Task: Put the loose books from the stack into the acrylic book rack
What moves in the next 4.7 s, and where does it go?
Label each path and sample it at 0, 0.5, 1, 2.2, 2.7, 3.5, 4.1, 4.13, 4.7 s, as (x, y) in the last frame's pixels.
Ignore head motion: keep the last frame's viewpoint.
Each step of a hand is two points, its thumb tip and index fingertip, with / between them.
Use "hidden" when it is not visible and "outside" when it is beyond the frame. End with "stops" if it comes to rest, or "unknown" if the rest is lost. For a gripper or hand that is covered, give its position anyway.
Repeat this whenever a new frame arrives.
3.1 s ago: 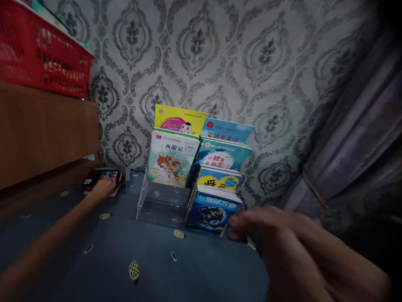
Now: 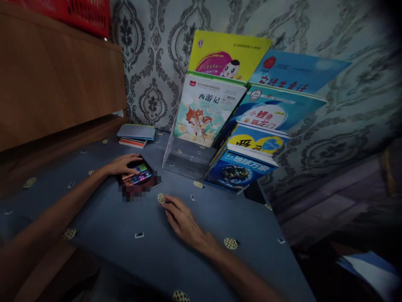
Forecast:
red folk culture book with black back cover: (136, 175) (143, 193) (167, 219) stops
left hand: (139, 172)/(143, 161) (139, 171)/(140, 168) (167, 181)/(174, 182) (159, 182)/(159, 184) (166, 188)/(166, 187) (166, 194)/(168, 191) stops
right hand: (167, 213)/(159, 207) (168, 211)/(160, 204) (166, 214)/(160, 210) (182, 203)/(178, 195) (185, 204)/(182, 196) (185, 212)/(179, 211) (154, 264)/(147, 255) (151, 269)/(143, 258) (167, 273)/(155, 265)

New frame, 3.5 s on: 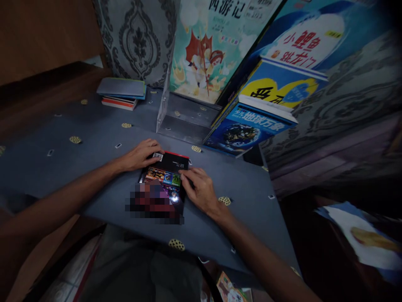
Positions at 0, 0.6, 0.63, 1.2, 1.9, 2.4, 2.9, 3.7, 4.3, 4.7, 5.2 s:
red folk culture book with black back cover: (161, 185) (160, 182) (160, 182) (161, 184) (169, 191) (170, 151) (176, 165) (163, 175) stops
right hand: (182, 176)/(176, 175) (151, 223)/(143, 216) (148, 227)/(140, 218) (164, 228)/(153, 223) (177, 223)/(163, 217) (191, 141)/(187, 147) (203, 119)/(199, 132) (178, 139)/(177, 136) (169, 151)/(158, 144) (185, 150)/(178, 147) (193, 150)/(186, 148)

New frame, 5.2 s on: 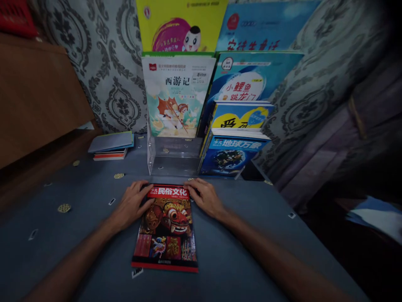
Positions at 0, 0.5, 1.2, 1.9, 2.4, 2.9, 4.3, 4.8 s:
red folk culture book with black back cover: (166, 224) (167, 223) (167, 222) (168, 216) (164, 215) (164, 217) stops
left hand: (151, 198)/(154, 186) (160, 195)/(173, 191) (179, 230)/(195, 228) (184, 252)/(191, 245) (152, 193)/(157, 190) (152, 194)/(157, 190) (169, 222)/(182, 218) (151, 199)/(152, 190)
right hand: (188, 186)/(181, 186) (189, 185)/(182, 184) (187, 186)/(181, 185) (187, 188)/(179, 186) (145, 262)/(131, 262) (184, 265)/(167, 266) (194, 237)/(185, 236) (187, 226)/(181, 223)

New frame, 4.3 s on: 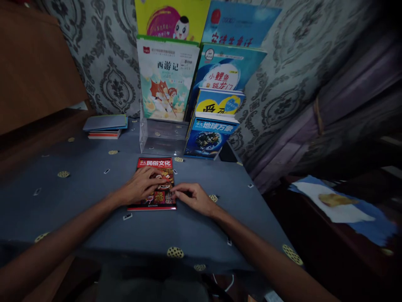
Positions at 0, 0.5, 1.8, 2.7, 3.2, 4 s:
red folk culture book with black back cover: (153, 182) (154, 183) (154, 185) (158, 182) (159, 175) (158, 204)
left hand: (156, 184)/(167, 182) (143, 169)/(144, 164) (149, 167)/(150, 158) (166, 179)/(170, 180) (165, 193)/(173, 173) (156, 188)/(161, 179)
right hand: (174, 192)/(168, 193) (170, 187)/(166, 185) (169, 179)/(164, 178) (173, 177)/(166, 180) (173, 190)/(163, 182) (163, 205)/(155, 195)

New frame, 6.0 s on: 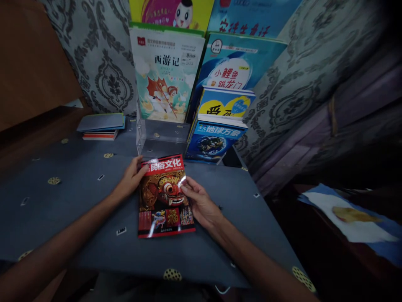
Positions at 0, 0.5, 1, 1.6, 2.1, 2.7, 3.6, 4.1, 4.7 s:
red folk culture book with black back cover: (165, 195) (161, 193) (161, 184) (160, 171) (162, 174) (163, 172) (161, 169) (155, 147) (156, 88)
left hand: (149, 164)/(147, 157) (147, 163)/(153, 164) (142, 155)/(152, 158) (128, 156)/(144, 160) (122, 159)/(144, 167) (123, 160)/(145, 165) (126, 156)/(147, 170) (124, 132)/(140, 151) (113, 70)/(140, 87)
right hand: (179, 187)/(177, 177) (177, 185)/(174, 177) (179, 179)/(174, 173) (175, 183)/(173, 189) (174, 185)/(177, 195) (175, 186)/(178, 197) (174, 184)/(174, 191) (173, 161)/(168, 158) (179, 103)/(175, 99)

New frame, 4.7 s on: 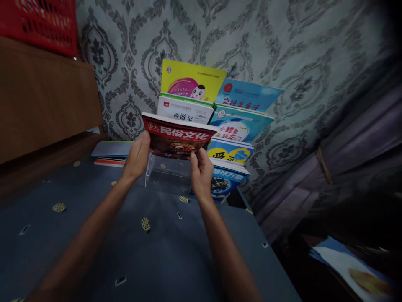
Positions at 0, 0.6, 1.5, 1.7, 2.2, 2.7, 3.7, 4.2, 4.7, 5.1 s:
red folk culture book with black back cover: (176, 139) (174, 149) stops
left hand: (149, 130)/(162, 136) (155, 139)/(159, 147) (155, 146)/(155, 148) (155, 146)/(155, 148) (154, 144)/(153, 147) (153, 145)/(151, 151) (155, 144)/(153, 147) (132, 147)/(132, 146) (133, 156)/(129, 152) (125, 158)/(125, 158)
right hand: (192, 152)/(188, 146) (185, 159)/(183, 153) (182, 162)/(186, 150) (182, 162)/(186, 150) (183, 161)/(186, 149) (184, 161)/(190, 146) (183, 162)/(185, 150) stops

